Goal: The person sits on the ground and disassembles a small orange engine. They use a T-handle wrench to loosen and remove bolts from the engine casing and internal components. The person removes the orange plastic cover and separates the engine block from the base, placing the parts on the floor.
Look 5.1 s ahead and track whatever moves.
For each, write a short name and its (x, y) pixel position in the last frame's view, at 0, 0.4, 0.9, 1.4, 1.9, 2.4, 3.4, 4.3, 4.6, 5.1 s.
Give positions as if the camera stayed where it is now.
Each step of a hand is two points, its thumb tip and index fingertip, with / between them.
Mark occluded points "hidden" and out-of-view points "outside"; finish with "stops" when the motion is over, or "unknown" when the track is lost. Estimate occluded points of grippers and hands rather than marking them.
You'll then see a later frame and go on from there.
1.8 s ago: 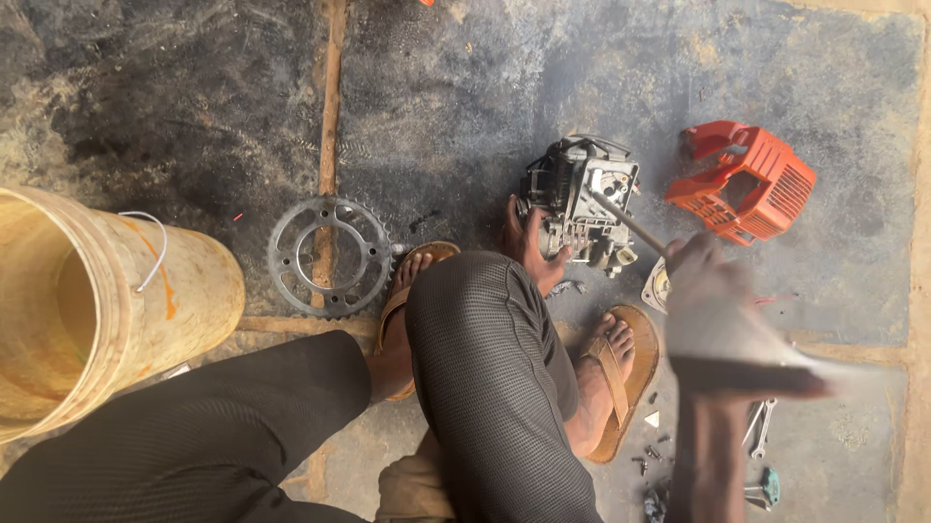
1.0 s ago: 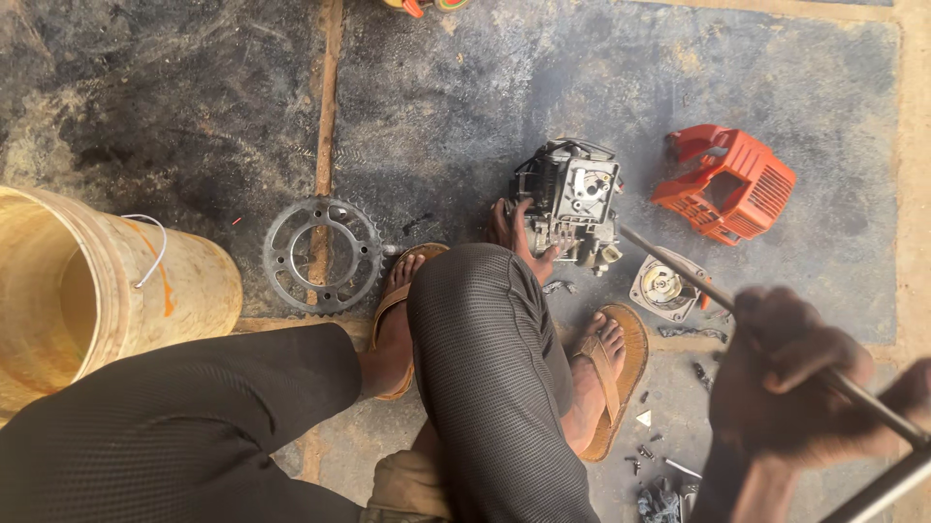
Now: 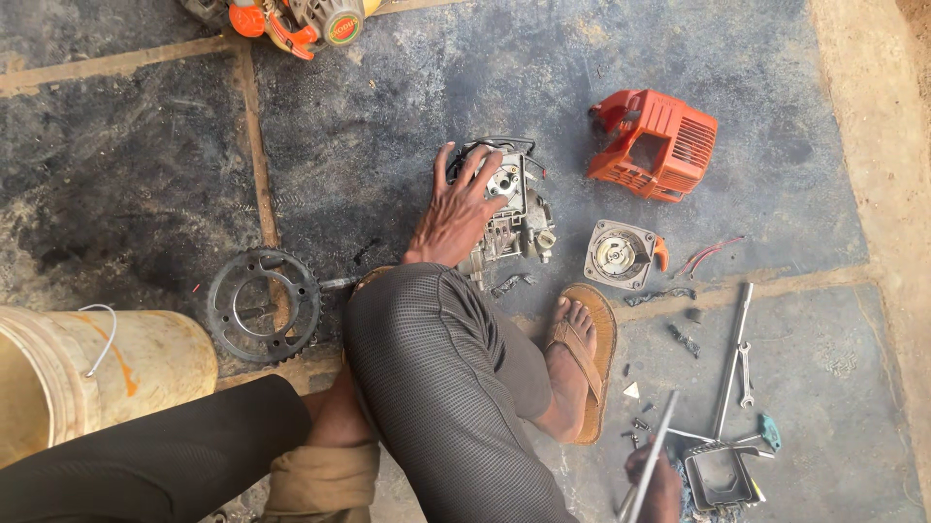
T-handle wrench: (643, 477) (611, 461) (588, 458) (588, 458) (588, 458) (588, 458) (588, 458) hidden hidden hidden
small metal engine block: (502, 211) (502, 211) (502, 211) (502, 211) (502, 211) (502, 211) (490, 209) (480, 211) stops
left hand: (480, 202)/(500, 199) (454, 180)/(453, 171) (463, 191)/(462, 192) (472, 192)/(472, 205) (474, 191)/(476, 207) (480, 193)/(478, 211) (484, 193)/(485, 206) stops
right hand: (656, 434)/(631, 452) (615, 439)/(598, 441) (575, 348)/(588, 338) (499, 181)/(509, 178) (511, 184)/(509, 172) (524, 185)/(531, 189) (501, 186)/(516, 171) (492, 178)/(498, 160) (487, 189)/(502, 156) (485, 185)/(496, 158)

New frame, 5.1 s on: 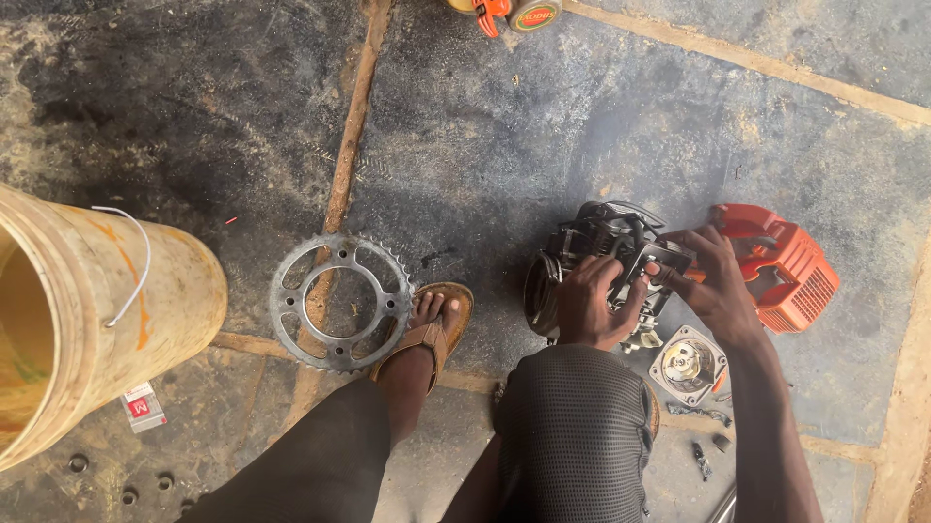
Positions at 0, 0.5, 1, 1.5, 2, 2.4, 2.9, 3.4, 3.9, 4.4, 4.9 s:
rectangular air filter base plate: (653, 276) (653, 280) (647, 275) (647, 270) (644, 269) (648, 269) (647, 268) (645, 264) (653, 267) (659, 275) (689, 307)
short black rubber hose: hidden hidden hidden hidden hidden hidden hidden hidden hidden (630, 282) (673, 251)
left hand: (642, 277)/(622, 284) (640, 278)/(625, 288) (635, 277)/(627, 278) (639, 274)/(627, 273) (639, 277)/(631, 271) (638, 276)/(631, 267) (631, 277)/(619, 278) (626, 274)/(629, 272) (632, 285)/(632, 271) (659, 296)/(640, 291) (668, 281)/(657, 290)
right hand: (645, 272)/(661, 242) (640, 232)/(645, 235) (638, 218)/(640, 225) (628, 217)/(645, 228) (625, 216)/(645, 223) (627, 214)/(646, 220) (625, 212)/(640, 220) (622, 213)/(636, 219) (648, 273)/(646, 239) (674, 280)/(674, 246) (707, 301)/(701, 262)

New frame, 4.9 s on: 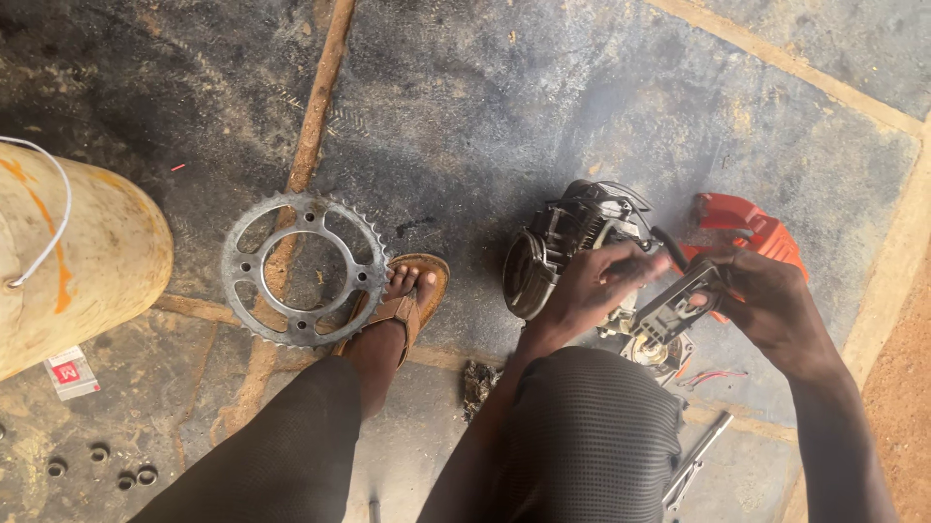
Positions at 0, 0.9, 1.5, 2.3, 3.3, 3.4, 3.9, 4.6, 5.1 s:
rectangular air filter base plate: (678, 307) (719, 453) (638, 470) hidden (621, 474) (624, 475) (632, 513) stops
short black rubber hose: (669, 248) (654, 279) (598, 214) outside outside outside outside outside outside
left hand: (663, 280)/(646, 287) (654, 253)/(655, 268) (595, 201)/(583, 217) outside outside outside outside outside outside
right hand: (696, 302)/(694, 261) (740, 458)/(754, 424) (650, 470)/(658, 450) outside (640, 487)/(645, 475) (642, 487)/(649, 475) outside outside outside

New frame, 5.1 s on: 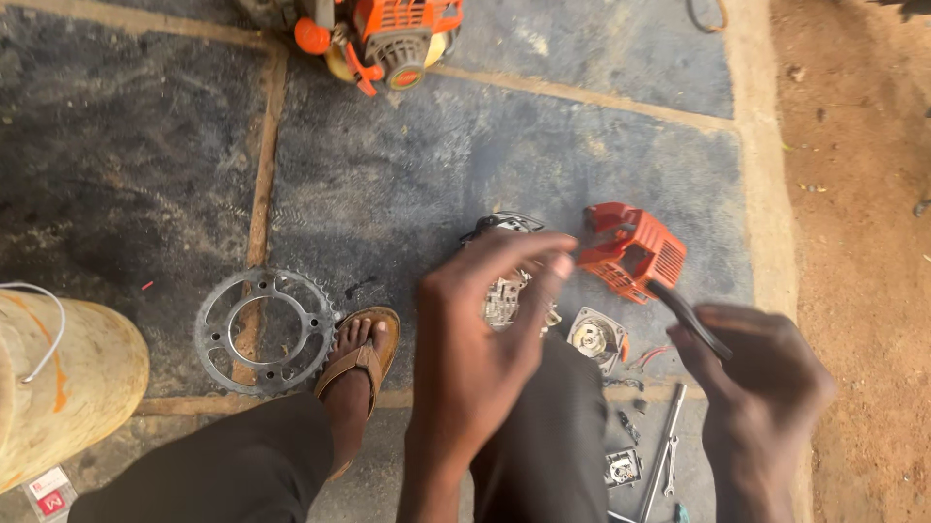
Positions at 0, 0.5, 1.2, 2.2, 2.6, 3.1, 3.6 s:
small metal engine block: (509, 283) (492, 248) (490, 252) (487, 251) (487, 247) (496, 250) (501, 263)
short black rubber hose: (689, 320) (528, 215) (514, 209) (512, 209) (512, 209) hidden hidden
small carburetor: (524, 245) (524, 245) (524, 245) (525, 245) (539, 245) (614, 272) (676, 403)
left hand: (561, 265)/(566, 244) (506, 267)/(488, 253) (502, 289)/(490, 265) (500, 290)/(482, 256) (497, 286)/(485, 258) (495, 285)/(489, 260) (482, 266)/(476, 264)
right hand: (681, 339)/(703, 315) (540, 227)/(544, 216) (517, 215)/(519, 211) (509, 255)/(529, 220) (520, 254)/(536, 229) (583, 275)/(649, 257) (638, 425)/(743, 418)

